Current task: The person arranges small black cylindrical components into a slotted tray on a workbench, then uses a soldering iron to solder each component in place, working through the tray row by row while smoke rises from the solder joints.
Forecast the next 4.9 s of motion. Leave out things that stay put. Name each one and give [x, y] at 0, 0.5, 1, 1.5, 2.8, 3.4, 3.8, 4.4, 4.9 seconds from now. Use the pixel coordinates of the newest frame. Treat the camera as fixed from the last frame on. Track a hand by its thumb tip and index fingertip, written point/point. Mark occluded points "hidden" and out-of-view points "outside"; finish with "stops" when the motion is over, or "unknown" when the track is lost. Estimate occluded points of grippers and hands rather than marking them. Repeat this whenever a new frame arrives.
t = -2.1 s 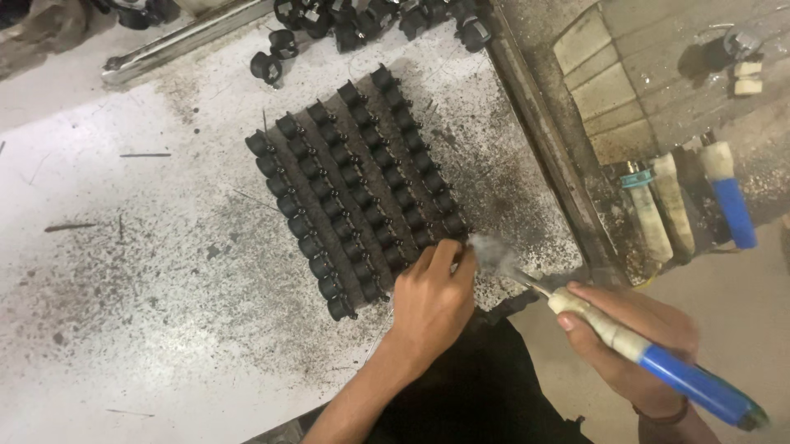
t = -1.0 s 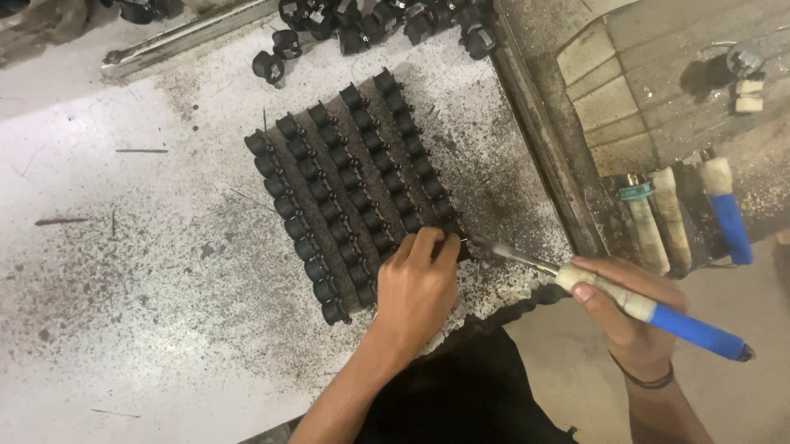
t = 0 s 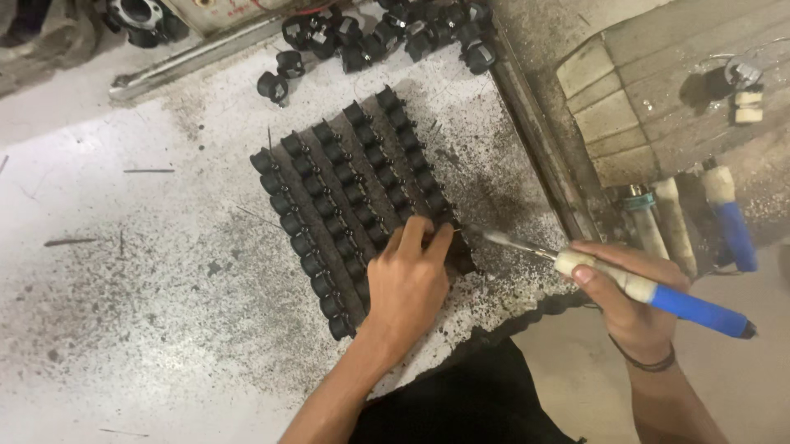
soldering iron with blue and cream handle: [623, 281] [611, 287] [622, 246] [611, 243] [585, 225] [586, 207] [578, 202] [554, 206] [564, 177]
short piece of solder wire: [457, 231] [441, 220] [417, 203] [450, 206] [441, 187] [399, 121] [430, 167] hidden hidden
left hand: [427, 259]/[446, 228] [446, 254]/[453, 230] [394, 210]/[402, 208] [429, 224]/[437, 210] [422, 201]/[429, 194] [373, 163]/[390, 142] [405, 184]/[418, 171] [415, 187]/[423, 174] [341, 89]/[357, 73]
right hand: [584, 270]/[581, 245] [547, 270]/[551, 237] [586, 237]/[579, 216] [563, 234]/[566, 210] [539, 216]/[541, 188] [554, 196]/[552, 174] [542, 196]/[547, 171] [499, 199]/[507, 167] [533, 171]/[535, 147]

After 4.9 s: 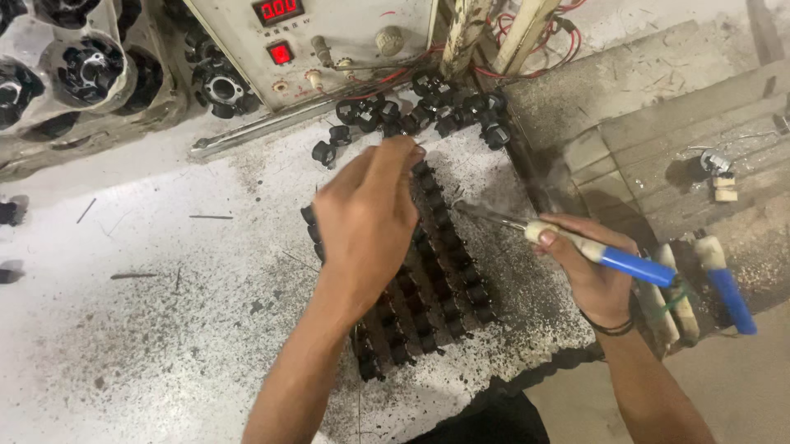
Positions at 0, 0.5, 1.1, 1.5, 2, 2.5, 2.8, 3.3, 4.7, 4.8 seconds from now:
soldering iron with blue and cream handle: [573, 242] [562, 233] [559, 228] [558, 213] [538, 205] [554, 197] [545, 185] [532, 175] [499, 178] [494, 177]
short piece of solder wire: hidden [446, 207] [438, 194] [433, 184] hidden hidden hidden hidden hidden hidden
left hand: [395, 166]/[410, 156] [430, 215]/[436, 213] [418, 193]/[430, 187] [416, 194]/[426, 184] [427, 201]/[432, 194] [389, 125]/[392, 113] [410, 180]/[420, 175] [420, 181]/[422, 177] [393, 191]/[400, 172] [386, 179]/[389, 173]
right hand: [546, 235]/[546, 214] [529, 230]/[531, 209] [515, 224]/[519, 203] [528, 214]/[529, 193] [501, 205]/[506, 182] [524, 194]/[525, 172] [517, 183]/[517, 166] [497, 176]/[502, 156] [463, 179]/[467, 161] [459, 177]/[465, 160]

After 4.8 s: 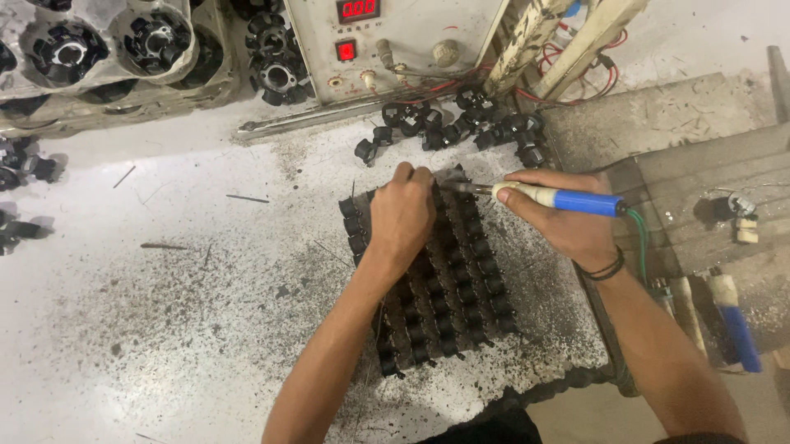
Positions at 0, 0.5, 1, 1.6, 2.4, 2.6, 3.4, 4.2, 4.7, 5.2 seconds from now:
soldering iron with blue and cream handle: [536, 195] [560, 224] [557, 231] [559, 220] [556, 253] [551, 250] [573, 283] [586, 274] [582, 305] [571, 309]
short piece of solder wire: hidden hidden [444, 206] hidden hidden hidden [455, 243] [461, 255] [465, 262] [461, 273]
left hand: [421, 185]/[424, 179] [410, 186]/[421, 170] [429, 216]/[434, 212] [426, 204]/[430, 199] [435, 236]/[441, 228] [439, 234]/[446, 216] [439, 253]/[446, 243] [435, 241]/[432, 239] [450, 274]/[455, 264] [453, 272]/[455, 265]
right hand: [502, 191]/[507, 176] [532, 216]/[530, 198] [529, 225]/[529, 208] [529, 218]/[530, 201] [523, 246]/[526, 227] [517, 244]/[520, 224] [543, 276]/[545, 255] [546, 267]/[550, 252] [552, 295]/[555, 273] [525, 298]/[532, 275]

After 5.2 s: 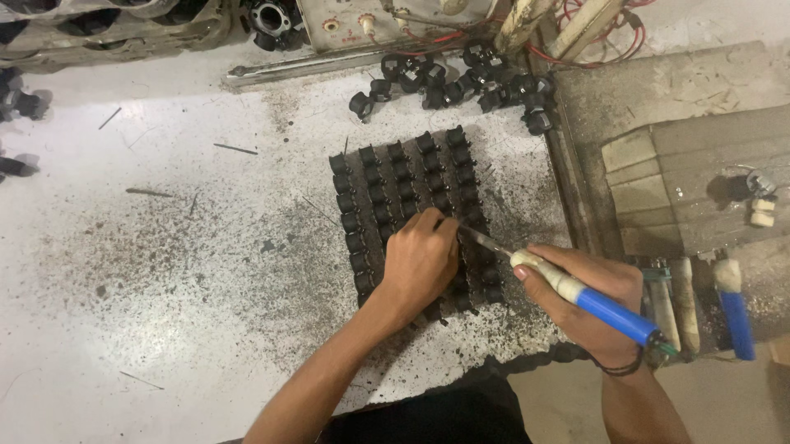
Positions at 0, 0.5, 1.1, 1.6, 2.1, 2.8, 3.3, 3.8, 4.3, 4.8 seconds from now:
soldering iron with blue and cream handle: [562, 282] [582, 309] [575, 314] [596, 307] [588, 330] [572, 337] [596, 361] [587, 367] [585, 366] [604, 397]
short piece of solder wire: [453, 240] [448, 251] hidden hidden [465, 266] [465, 279] [464, 289] [466, 296] [467, 302] [469, 309]
left hand: [445, 239]/[448, 232] [433, 257]/[438, 246] [449, 265]/[452, 253] [437, 244]/[437, 236] [452, 276]/[454, 266] [459, 274]/[458, 270] [448, 305]/[453, 291] [459, 301]/[460, 294] [461, 294]/[460, 287] [450, 328]/[460, 313]
right hand: [515, 268]/[525, 245] [556, 297]/[563, 275] [534, 296]/[543, 273] [557, 292]/[566, 268] [557, 314]/[566, 293] [530, 317]/[541, 294] [568, 348]/[577, 324] [547, 345]/[559, 322] [544, 348]/[556, 322] [574, 379]/[584, 356]

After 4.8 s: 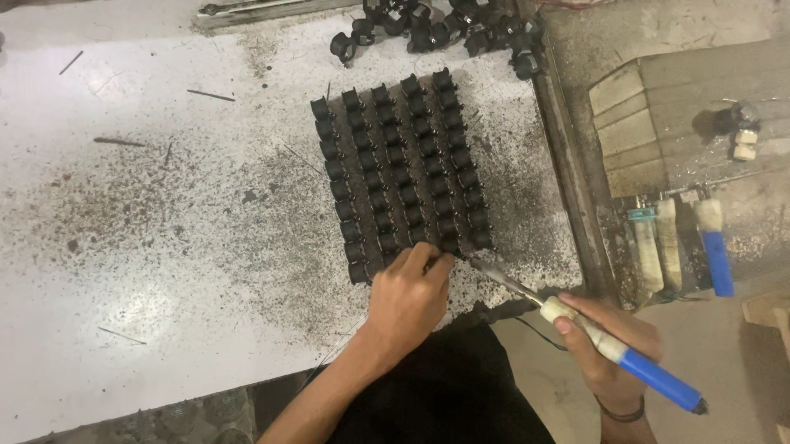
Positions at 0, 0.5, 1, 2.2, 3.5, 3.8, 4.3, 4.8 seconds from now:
soldering iron with blue and cream handle: [590, 333] [583, 336] [579, 337] [548, 353] [547, 322] [542, 326] [573, 302] [555, 283]
short piece of solder wire: [458, 255] hidden hidden hidden hidden hidden hidden [430, 230]
left hand: [439, 275]/[449, 260] [451, 273]/[455, 264] [456, 263]/[459, 252] [423, 283]/[429, 267] [415, 266]/[420, 251] [418, 266]/[422, 254] [396, 261]/[406, 241] [408, 247]/[418, 231]
right hand: [561, 319]/[571, 296] [546, 318]/[558, 293] [536, 320]/[548, 290] [506, 331]/[519, 306] [513, 304]/[523, 279] [502, 307]/[514, 281] [531, 278]/[541, 257] [523, 268]/[533, 247]

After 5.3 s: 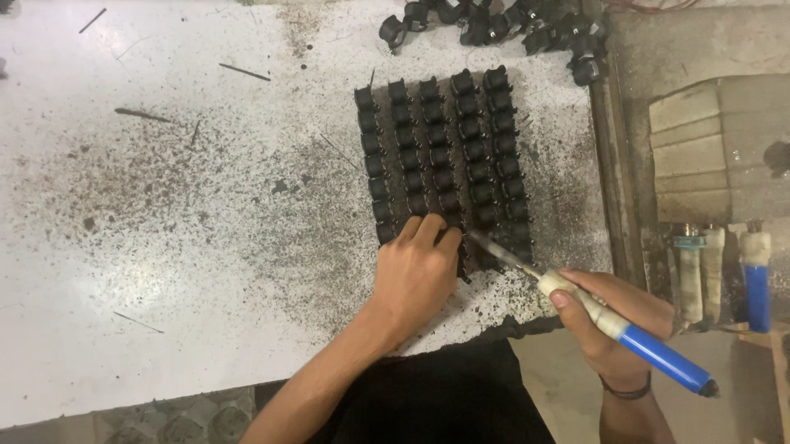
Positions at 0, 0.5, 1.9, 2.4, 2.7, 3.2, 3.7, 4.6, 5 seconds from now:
soldering iron with blue and cream handle: [595, 311] [583, 316] [585, 284] [586, 277] [580, 281] [595, 251] [586, 241] [612, 228] [584, 219]
short piece of solder wire: hidden hidden hidden hidden hidden [445, 140] [459, 188] [449, 160] [450, 166]
left hand: [443, 250]/[450, 237] [443, 261]/[453, 242] [440, 233]/[445, 221] [448, 229]/[448, 221] [446, 227]/[450, 213] [394, 170]/[424, 158] [436, 209]/[443, 197] [412, 180]/[429, 173] [427, 179]/[437, 167]
right hand: [558, 288]/[569, 268] [538, 290]/[553, 268] [540, 263]/[554, 240] [539, 255]/[555, 234] [529, 259]/[543, 236] [567, 236]/[571, 216] [550, 226]/[560, 206] [575, 206]/[576, 186] [555, 206]/[562, 187]

